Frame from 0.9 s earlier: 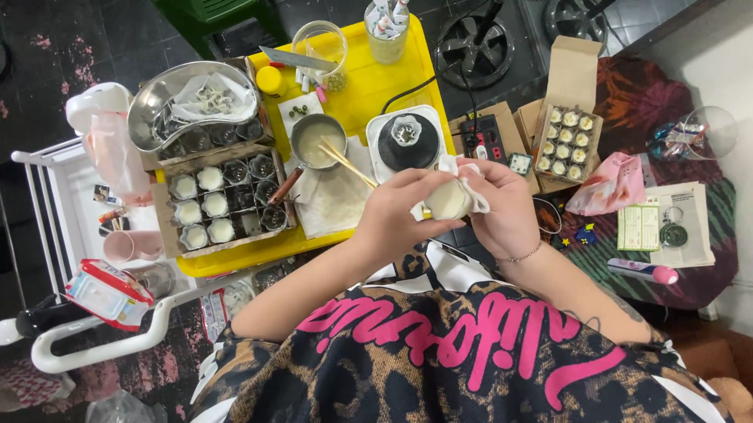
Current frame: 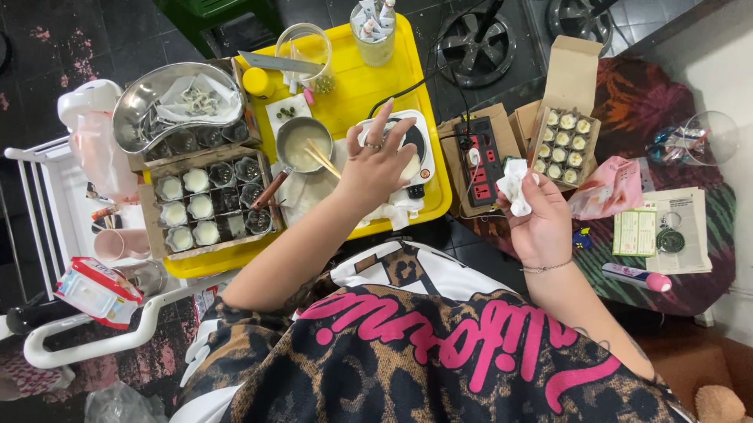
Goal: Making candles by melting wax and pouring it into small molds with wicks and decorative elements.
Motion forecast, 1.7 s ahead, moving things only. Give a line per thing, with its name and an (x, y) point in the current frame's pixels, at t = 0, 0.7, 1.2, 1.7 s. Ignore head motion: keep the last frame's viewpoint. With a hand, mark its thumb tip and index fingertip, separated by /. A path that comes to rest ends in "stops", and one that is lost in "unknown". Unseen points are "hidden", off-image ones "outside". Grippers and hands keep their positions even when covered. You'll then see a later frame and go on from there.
crumpled white tissue: (514, 186) (497, 188) (494, 192) (454, 216)
left hand: (405, 177)/(406, 155) (372, 169)/(384, 117) (381, 152)/(402, 129) (375, 158)/(380, 126)
right hand: (531, 179)/(524, 174) (512, 180)/(504, 174) (508, 182)/(500, 177) (460, 204)/(452, 202)

